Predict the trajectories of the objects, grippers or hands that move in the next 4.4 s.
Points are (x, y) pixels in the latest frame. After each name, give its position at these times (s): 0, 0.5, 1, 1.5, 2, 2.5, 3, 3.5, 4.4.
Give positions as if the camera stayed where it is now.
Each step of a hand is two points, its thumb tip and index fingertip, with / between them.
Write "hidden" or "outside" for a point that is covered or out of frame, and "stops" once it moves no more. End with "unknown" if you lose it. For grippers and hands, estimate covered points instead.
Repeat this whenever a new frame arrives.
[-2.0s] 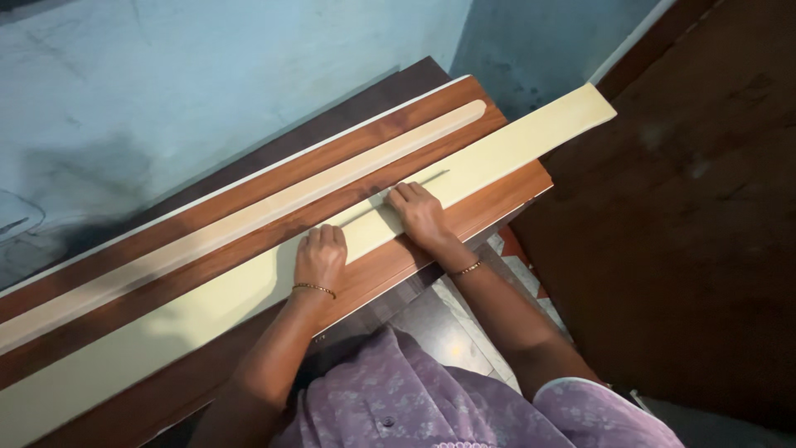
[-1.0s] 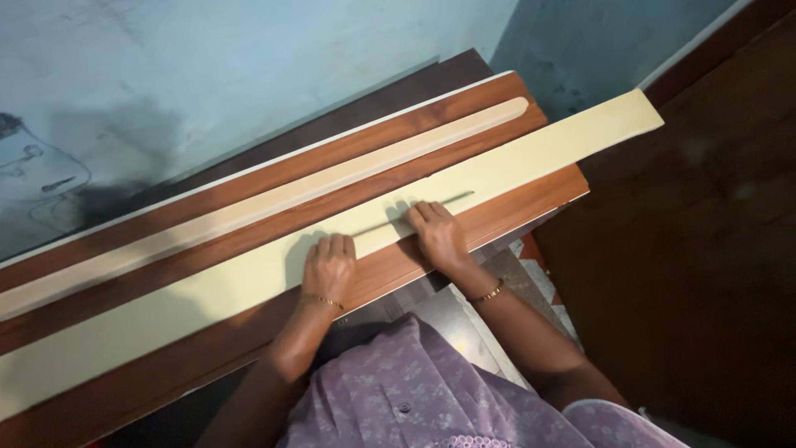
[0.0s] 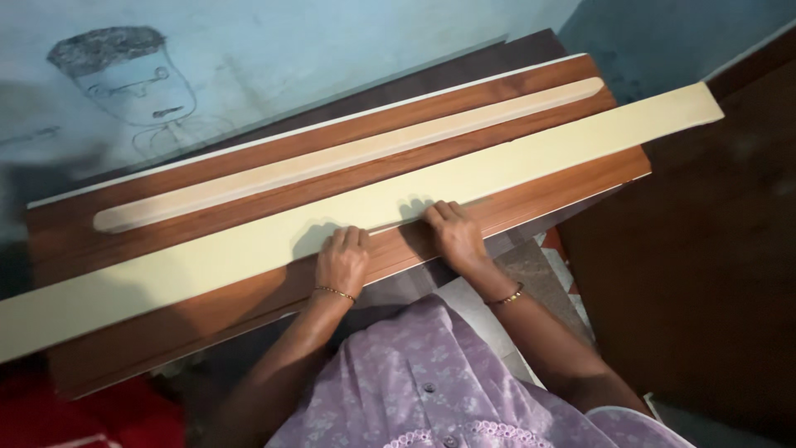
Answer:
red and green hacksaw blade: (404, 224) (381, 253) (362, 259) (328, 229) (327, 237) (306, 270) (270, 279) (228, 268) (295, 268)
left hand: (360, 246)/(360, 241) (316, 261)/(327, 248) (296, 271)/(306, 254) (269, 254)/(271, 240) (267, 269)/(267, 255) (249, 299)/(249, 291) (204, 312)/(204, 300) (144, 297)/(147, 288) (221, 300)/(224, 293)
right hand: (437, 222)/(426, 215) (398, 251)/(394, 243) (373, 268)/(369, 252) (345, 230)/(332, 224) (342, 236)/(332, 236) (335, 269)/(316, 264) (311, 274)/(297, 267) (275, 261)/(257, 254) (348, 261)/(336, 259)

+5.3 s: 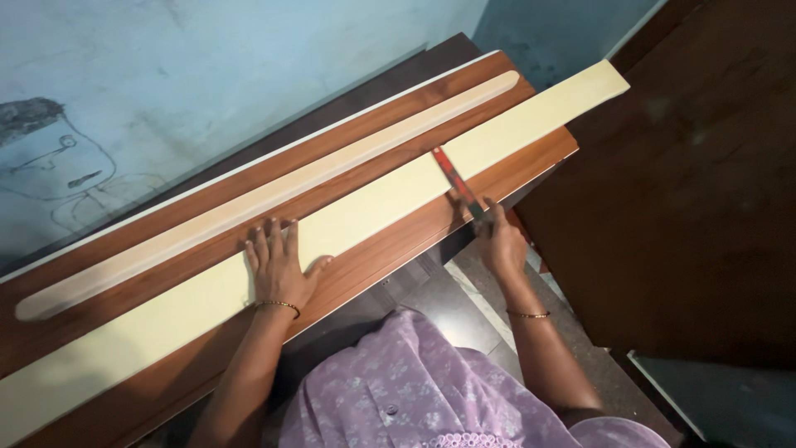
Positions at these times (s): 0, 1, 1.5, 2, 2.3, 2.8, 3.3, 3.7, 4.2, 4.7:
red and green hacksaw blade: (473, 205) (444, 218) (494, 188) (528, 178) (513, 192) (472, 227) (402, 260) (398, 257) (399, 257) (387, 265)
right hand: (481, 225)/(488, 201) (458, 239)/(453, 217) (503, 208)/(505, 187) (535, 201)/(534, 178) (520, 215)/(523, 193) (476, 260)/(481, 228) (414, 278)/(407, 252) (410, 282)/(406, 252) (417, 280)/(411, 252) (403, 291)/(397, 264)

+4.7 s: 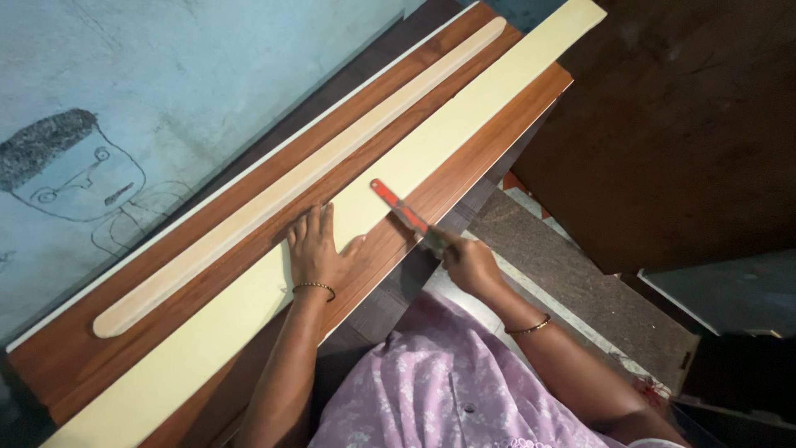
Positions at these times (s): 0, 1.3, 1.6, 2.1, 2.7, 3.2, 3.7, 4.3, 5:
red and green hacksaw blade: (424, 229) (426, 216) (439, 184) (473, 174) (461, 197) (439, 156) (309, 199) (280, 221) (234, 285)
left hand: (362, 239)/(326, 205) (287, 440)/(275, 440) outside (278, 421)/(263, 421) (266, 406)/(247, 405) (321, 295)/(275, 268) (326, 269)/(283, 236) (297, 279)/(254, 257) (190, 335)/(189, 326)
right hand: (445, 251)/(433, 226) (455, 235)/(444, 212) (468, 204)/(450, 181) (494, 197)/(482, 172) (479, 220)/(468, 195) (460, 187)/(454, 164) (334, 198)/(312, 179) (302, 213)/(282, 210) (249, 273)/(241, 268)

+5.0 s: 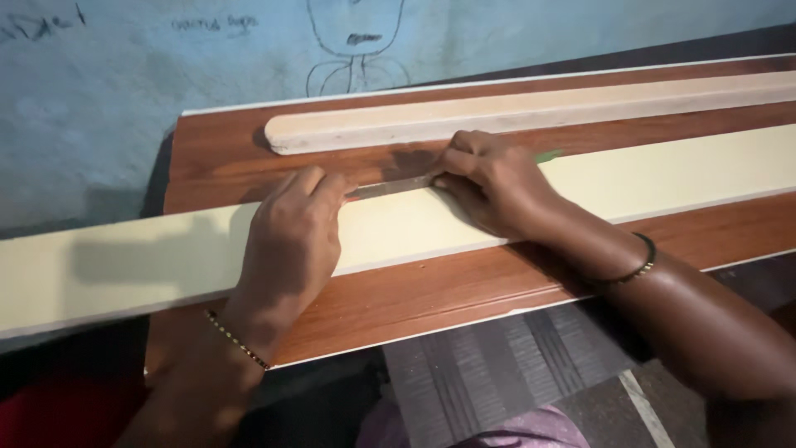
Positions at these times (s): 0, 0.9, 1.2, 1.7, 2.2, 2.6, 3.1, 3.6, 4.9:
red and green hacksaw blade: (420, 183) (418, 188) (434, 195) (441, 216) (448, 190) (448, 199) (455, 183) (485, 161) outside
left hand: (337, 199)/(345, 188) (345, 207)/(356, 178) (326, 200)/(340, 189) (284, 177)/(298, 159) (287, 163)/(304, 158) (285, 161)/(303, 158) (281, 155)/(304, 155) (286, 153)/(297, 147) (479, 173)/(441, 114)
right hand: (438, 187)/(437, 173) (451, 183)/(433, 172) (462, 194)/(443, 189) (473, 199)/(447, 194) (467, 188)/(451, 183) (475, 187)/(457, 181) (474, 188)/(448, 166) (501, 159)/(490, 148) outside

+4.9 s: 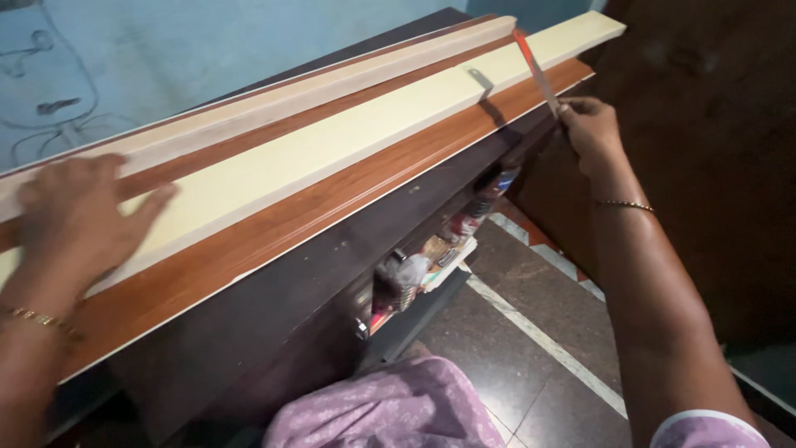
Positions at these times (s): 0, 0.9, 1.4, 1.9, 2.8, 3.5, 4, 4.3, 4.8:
red and green hacksaw blade: (551, 100) (448, 105) (415, 107) (414, 111) (420, 106) (411, 94) (279, 146) (119, 259) (115, 278)
left hand: (174, 192)/(116, 162) (341, 193)/(289, 149) (337, 198)/(290, 146) (339, 196)/(289, 152) (343, 200)/(289, 157) (350, 196)/(293, 167) (242, 258)/(196, 216) outside outside
right hand: (560, 105)/(556, 103) (464, 126)/(455, 104) (436, 126)/(424, 105) (430, 128)/(423, 107) (438, 119)/(429, 105) (418, 138)/(418, 100) (305, 151)/(286, 143) (154, 242)/(141, 239) (149, 261)/(131, 260)

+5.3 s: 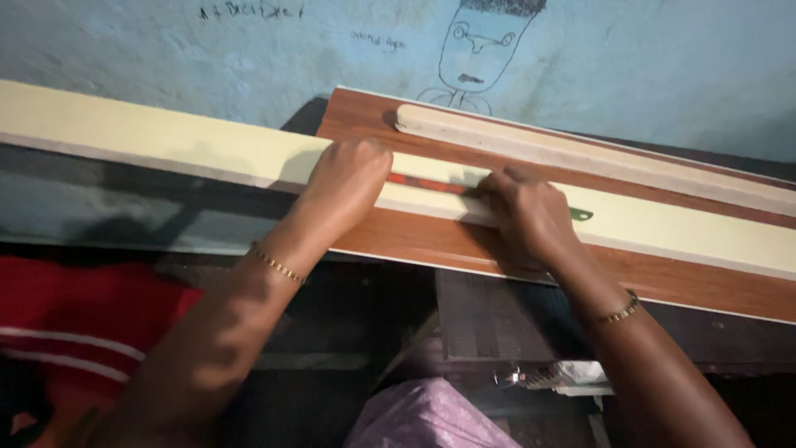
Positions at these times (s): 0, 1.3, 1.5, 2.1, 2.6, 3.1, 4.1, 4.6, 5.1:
red and green hacksaw blade: (473, 192) (480, 197) (482, 165) (486, 191) (497, 196) (509, 192) (699, 216) (675, 247) (673, 244)
left hand: (365, 172)/(370, 174) (375, 178)/(377, 181) (382, 148)/(385, 144) (389, 162)/(393, 163) (398, 168)/(400, 172) (397, 175)/(404, 173) (612, 277)/(617, 203) (605, 271)/(600, 202) (605, 272)/(603, 204)
right hand: (488, 204)/(484, 196) (502, 204)/(490, 198) (497, 169)/(492, 164) (513, 200)/(501, 185) (522, 201)/(513, 197) (538, 203)/(527, 193) (710, 269)/(708, 272) (686, 271)/(686, 274) (639, 271)/(684, 267)

